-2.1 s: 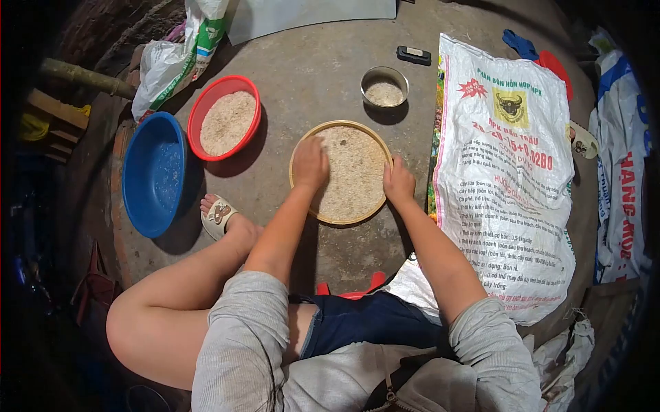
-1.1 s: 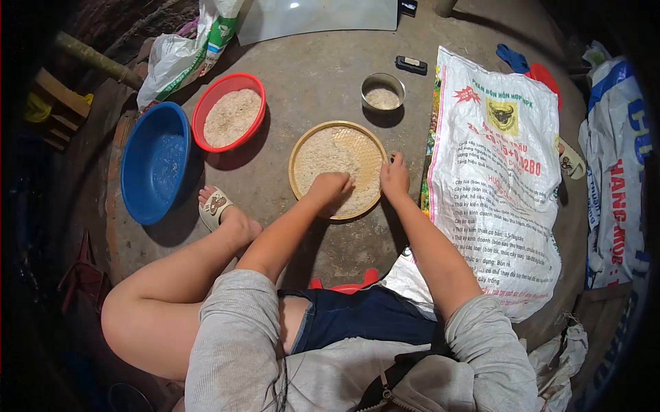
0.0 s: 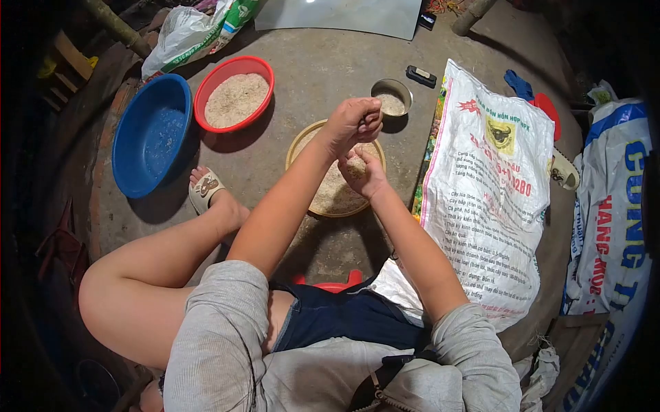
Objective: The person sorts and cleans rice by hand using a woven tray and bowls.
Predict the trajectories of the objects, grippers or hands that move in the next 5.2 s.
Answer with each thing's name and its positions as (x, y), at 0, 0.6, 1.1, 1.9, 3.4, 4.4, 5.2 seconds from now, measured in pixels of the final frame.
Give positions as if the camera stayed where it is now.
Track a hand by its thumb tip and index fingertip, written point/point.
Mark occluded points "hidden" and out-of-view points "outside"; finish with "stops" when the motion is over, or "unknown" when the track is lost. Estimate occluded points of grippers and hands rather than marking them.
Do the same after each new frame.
round woven bamboo tray: (335, 171) (335, 171) (335, 171) (336, 167) (371, 176) (337, 169) (336, 169)
left hand: (378, 101)/(364, 119) (348, 166)/(346, 158) (351, 174)/(356, 157) (288, 158)/(282, 150) (311, 152)/(316, 163) (283, 153)/(277, 152) (349, 190)/(363, 177)
right hand: (359, 147)/(345, 152) (378, 153)/(366, 153) (405, 119)/(389, 116) (379, 177)/(386, 172) (410, 173)/(407, 180) (383, 172)/(388, 174) (387, 171)/(391, 169)

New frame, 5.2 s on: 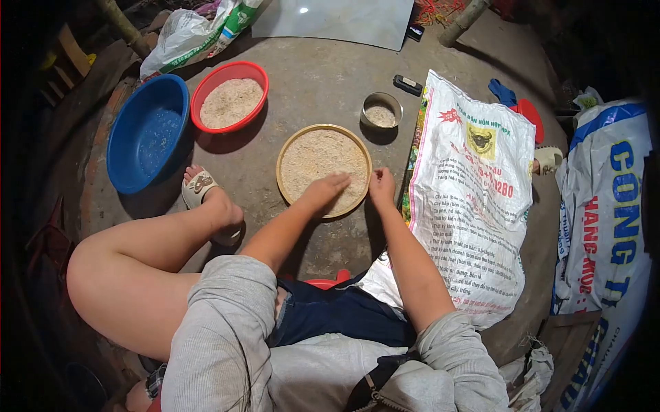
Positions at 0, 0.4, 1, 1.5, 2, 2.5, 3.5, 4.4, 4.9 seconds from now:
round woven bamboo tray: (324, 171) (324, 171) (324, 171) (324, 171) (324, 171) (326, 172) (356, 110) (408, 66) (384, 56)
left hand: (335, 191)/(349, 178) (344, 153)/(353, 137) (327, 147)/(323, 130) (341, 200)/(348, 193) (365, 177)/(370, 170) (299, 146)/(298, 140) (302, 82)/(295, 91) (330, 17)/(325, 25) outside/(296, 3)
right hand: (372, 173)/(375, 172) (367, 155)/(352, 157) (379, 171)/(369, 169) (379, 171)/(369, 169) (365, 165)/(356, 163) (397, 111)/(383, 119) (415, 119)/(415, 119) (499, 95)/(497, 82) (474, 89)/(472, 77)

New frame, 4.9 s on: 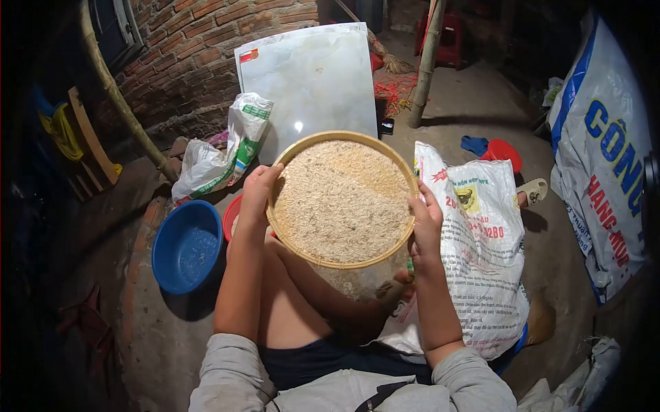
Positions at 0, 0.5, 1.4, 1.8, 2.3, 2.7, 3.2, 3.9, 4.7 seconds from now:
round woven bamboo tray: (343, 199) (323, 218) (320, 219) (328, 223) (312, 224) (335, 226) (337, 223) (376, 207) (384, 219)
left hand: (280, 165)/(279, 173) (258, 200)/(258, 189) (262, 208)/(264, 196) (267, 214)/(268, 203) (255, 213)/(256, 201) (271, 217)/(270, 203) (278, 209)/(278, 196) (326, 190)/(324, 178) (368, 216)/(370, 212)
right hand: (411, 197)/(414, 181) (390, 196)/(391, 181) (381, 200)/(381, 184) (385, 198)/(386, 182) (371, 204)/(373, 185) (397, 203)/(398, 183) (402, 201)/(405, 183) (426, 197)/(415, 197) (416, 221)/(407, 219)

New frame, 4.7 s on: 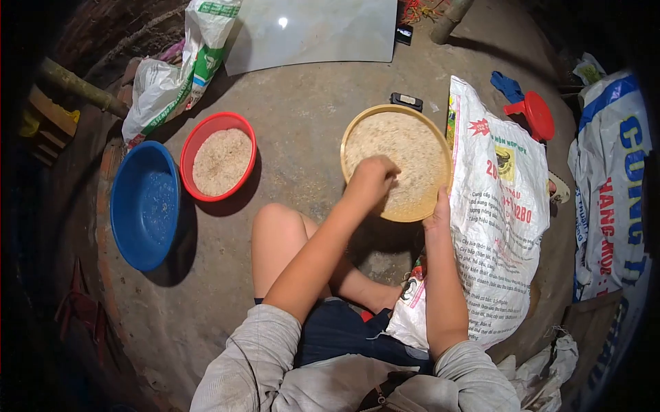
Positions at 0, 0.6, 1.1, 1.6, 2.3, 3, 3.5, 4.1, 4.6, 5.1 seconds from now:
round woven bamboo tray: (397, 163) (443, 151) (381, 163) (381, 218) (423, 244) (413, 263) (410, 262) (411, 260) (412, 259) (390, 230)
white woven sack with red print and buffalo logo: (495, 220) (495, 220) (495, 220) (495, 220) (495, 220) (499, 225) (497, 233) (494, 242) (513, 255) (504, 251)
left hand: (392, 178)/(394, 173) (386, 133)/(383, 114) (300, 139)/(297, 121) (293, 193)/(299, 157) (324, 228)/(316, 181) (313, 241)/(309, 187) (314, 240)/(311, 188) unknown
right hand: (444, 182)/(430, 174) (476, 187)/(466, 177) (453, 175)/(438, 168) (474, 202)/(472, 171) (526, 214)/(518, 179) (537, 243)/(537, 247) (535, 283)/(530, 281) (543, 294)/(546, 294) (431, 336)/(430, 308) (412, 284)/(411, 267)

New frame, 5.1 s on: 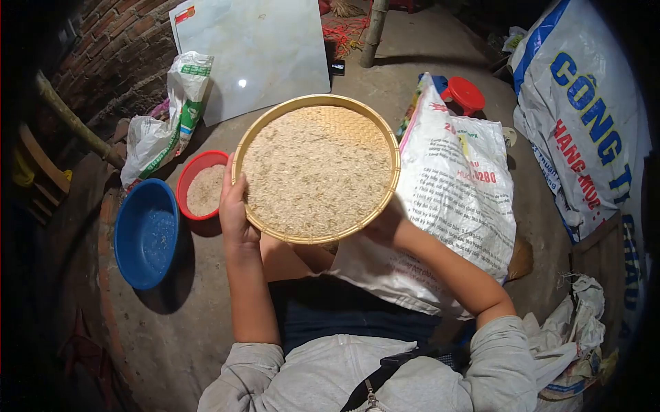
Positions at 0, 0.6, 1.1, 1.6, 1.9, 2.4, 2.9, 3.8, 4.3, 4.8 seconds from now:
round woven bamboo tray: (317, 169) (311, 171) (330, 184) (336, 185) (335, 178) (352, 164) (376, 153) (337, 167) (316, 189) (341, 185)
left hand: (244, 174)/(238, 152) (233, 171)/(227, 145) (269, 179)/(269, 161) (276, 173)/(270, 155) (290, 164)/(280, 145) (371, 188)/(374, 182) (373, 160)/(379, 154) (269, 147)/(273, 143) (266, 181)/(270, 171) (281, 183)/(282, 171)
right hand: (358, 223)/(351, 209) (393, 132)/(371, 127) (393, 160)/(385, 151) (398, 162)/(388, 156) (394, 163)/(384, 158) (406, 167)/(401, 160) (418, 168)/(417, 162) (390, 165)/(387, 158) (372, 174)/(368, 164) (387, 167)/(379, 161)

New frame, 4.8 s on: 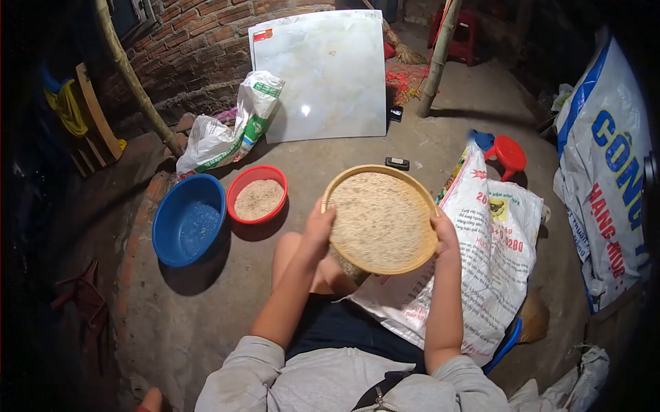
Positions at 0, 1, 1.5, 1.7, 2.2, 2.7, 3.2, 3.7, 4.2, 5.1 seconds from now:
round woven bamboo tray: (381, 219) (346, 222) (372, 221) (362, 220) (364, 221) (363, 224) (385, 214) (403, 201) (425, 197) (370, 209)
left hand: (329, 206)/(332, 196) (302, 206)/(311, 202) (320, 208)/(320, 200) (315, 205)/(318, 197) (316, 204)/(320, 199) (372, 198)/(374, 184) (393, 250)/(400, 241) (394, 208)/(400, 203) (378, 171)/(377, 163) (330, 190)/(336, 190)
right hand: (424, 211)/(418, 205) (402, 215)/(402, 206) (417, 215)/(416, 207) (414, 218)/(414, 210) (414, 218)/(410, 212) (413, 218)/(408, 212) (429, 219)/(426, 212) (442, 216)/(441, 210) (455, 220)/(457, 216) (422, 217)/(421, 210)

